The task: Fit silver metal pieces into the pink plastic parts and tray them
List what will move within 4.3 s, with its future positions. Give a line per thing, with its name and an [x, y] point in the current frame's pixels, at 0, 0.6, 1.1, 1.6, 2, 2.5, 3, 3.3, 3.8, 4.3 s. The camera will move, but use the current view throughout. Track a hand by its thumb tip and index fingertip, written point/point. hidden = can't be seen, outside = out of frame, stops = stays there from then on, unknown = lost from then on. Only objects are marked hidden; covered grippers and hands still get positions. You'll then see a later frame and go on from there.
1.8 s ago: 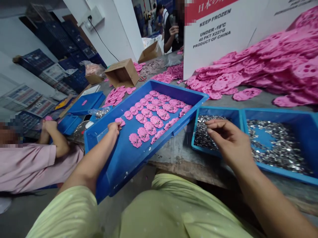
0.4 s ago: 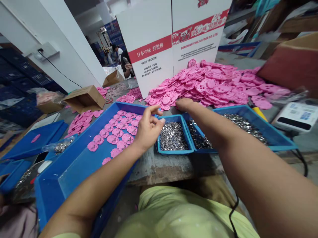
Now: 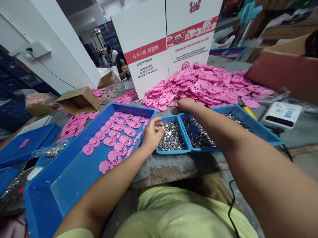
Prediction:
pink plastic skull-shaped part: hidden [180, 106] [174, 104] [157, 125] [159, 128] [159, 127] [161, 128] [163, 129] [164, 129] [162, 125]
small silver metal piece: hidden hidden hidden hidden hidden hidden hidden hidden [196, 121] [175, 128]
left hand: [165, 128]/[162, 120] [167, 128]/[168, 121] [166, 122]/[162, 115] [158, 123]/[161, 122] [160, 127]/[162, 125] [159, 125]/[161, 123] [163, 125]/[164, 124] [165, 126]/[166, 125] [167, 126]/[166, 126] [177, 131]/[166, 125]
right hand: [177, 107]/[178, 107] [176, 108]/[181, 106] [172, 105]/[172, 101] [189, 126]/[187, 124] [192, 129]/[191, 129] [192, 128]/[190, 128] [194, 124]/[191, 124] [197, 126]/[199, 126] [191, 121]/[196, 123] [174, 130]/[176, 130]

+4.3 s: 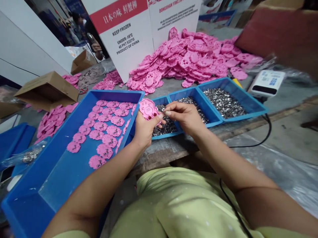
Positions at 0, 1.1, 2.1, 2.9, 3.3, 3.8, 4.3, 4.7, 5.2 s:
pink plastic skull-shaped part: [149, 110] [146, 109] [155, 109] [155, 110] [155, 110] [156, 110] [154, 109] stops
small silver metal piece: [163, 111] [158, 115] [161, 112] [160, 112] [160, 113] [161, 113] hidden hidden hidden
left hand: [166, 114]/[154, 110] [162, 114]/[150, 109] [165, 121]/[157, 106] [165, 122]/[159, 105] [164, 122]/[159, 106] [166, 115]/[158, 105] [162, 115]/[156, 107] stops
right hand: [163, 113]/[165, 113] [156, 115]/[162, 116] [161, 112]/[164, 114] [159, 113]/[164, 114] [159, 113]/[164, 114] [161, 112]/[164, 114] [218, 103]/[221, 101] [214, 104]/[215, 102] [220, 97]/[218, 94]

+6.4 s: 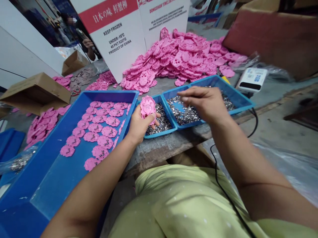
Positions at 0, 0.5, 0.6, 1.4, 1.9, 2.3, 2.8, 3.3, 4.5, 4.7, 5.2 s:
small silver metal piece: [178, 95] [158, 111] [158, 111] [154, 111] [155, 109] [154, 112] [154, 112] [153, 112] hidden hidden hidden
left hand: [158, 113]/[151, 107] [159, 113]/[147, 106] [161, 112]/[148, 106] [161, 111]/[145, 106] [148, 109]/[149, 96] [150, 110]/[150, 96] [150, 111]/[151, 98] [149, 109]/[151, 97] [145, 110]/[147, 105] [145, 111]/[147, 106] [148, 114]/[148, 106]
right hand: [187, 96]/[184, 92] [158, 113]/[162, 110] [158, 114]/[161, 111] [153, 111]/[158, 113] [153, 109]/[158, 113] [153, 111]/[156, 114] [153, 111]/[157, 114] [152, 111]/[154, 113] [203, 93]/[202, 96] [204, 92]/[202, 93] [197, 86]/[202, 89]

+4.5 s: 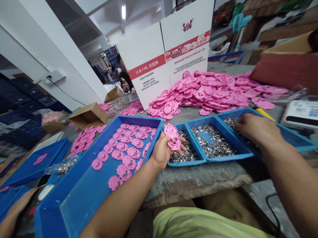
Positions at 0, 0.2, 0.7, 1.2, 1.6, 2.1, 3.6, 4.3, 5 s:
pink plastic skull-shaped part: [172, 137] [172, 136] [173, 137] [168, 134] [165, 133] [169, 135] [169, 131] stops
small silver metal piece: hidden hidden [233, 116] [180, 136] [174, 138] [176, 138] [177, 132] stops
left hand: [174, 137]/[174, 132] [173, 137]/[174, 133] [176, 140]/[175, 132] [180, 142]/[171, 132] [181, 139]/[167, 132] [183, 142]/[171, 134] [174, 135]/[167, 115] stops
right hand: [238, 124]/[237, 127] [240, 123]/[236, 123] [229, 117]/[236, 122] [177, 135]/[183, 140] [178, 139]/[175, 142] [181, 141]/[181, 142] [176, 132]/[180, 134] stops

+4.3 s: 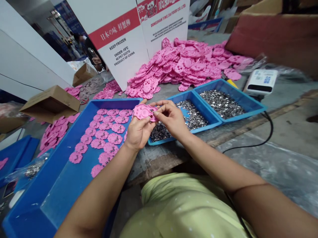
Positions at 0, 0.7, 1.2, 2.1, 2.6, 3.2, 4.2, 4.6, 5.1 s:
pink plastic skull-shaped part: [146, 112] [145, 112] [146, 112] [145, 114] [139, 114] [144, 120] [143, 119] [147, 114] [149, 115]
left hand: [152, 117]/[143, 96] [152, 117]/[143, 97] [155, 116]/[148, 100] [148, 118]/[144, 101] [135, 111]/[137, 101] [153, 119]/[150, 113] [158, 119]/[150, 114] [154, 116]/[146, 102] [165, 122]/[147, 108]
right hand: [154, 113]/[157, 115] [154, 113]/[155, 115] [154, 112]/[157, 115] [182, 99]/[183, 97] [162, 126]/[161, 128] [152, 116]/[159, 116] [149, 118]/[158, 120] [158, 112]/[161, 116] [154, 115]/[158, 118]

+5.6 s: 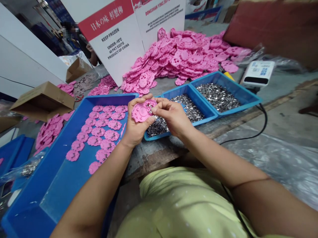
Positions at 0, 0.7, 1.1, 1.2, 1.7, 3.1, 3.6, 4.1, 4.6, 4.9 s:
pink plastic skull-shaped part: [144, 110] [143, 110] [141, 110] [142, 110] [119, 110] [64, 169] [55, 173] stops
left hand: [157, 116]/[143, 103] [156, 119]/[144, 102] [154, 114]/[140, 103] [155, 114]/[140, 103] [129, 110]/[122, 112] [69, 160]/[54, 168] [80, 135]/[68, 130] [122, 127]/[119, 117] [159, 129]/[165, 119] [151, 123]/[155, 114]
right hand: [149, 110]/[154, 114] [147, 110]/[154, 107] [149, 112]/[154, 111] [150, 111]/[154, 111] [153, 120]/[158, 115] [167, 73]/[168, 72] [144, 91]/[140, 86] unknown

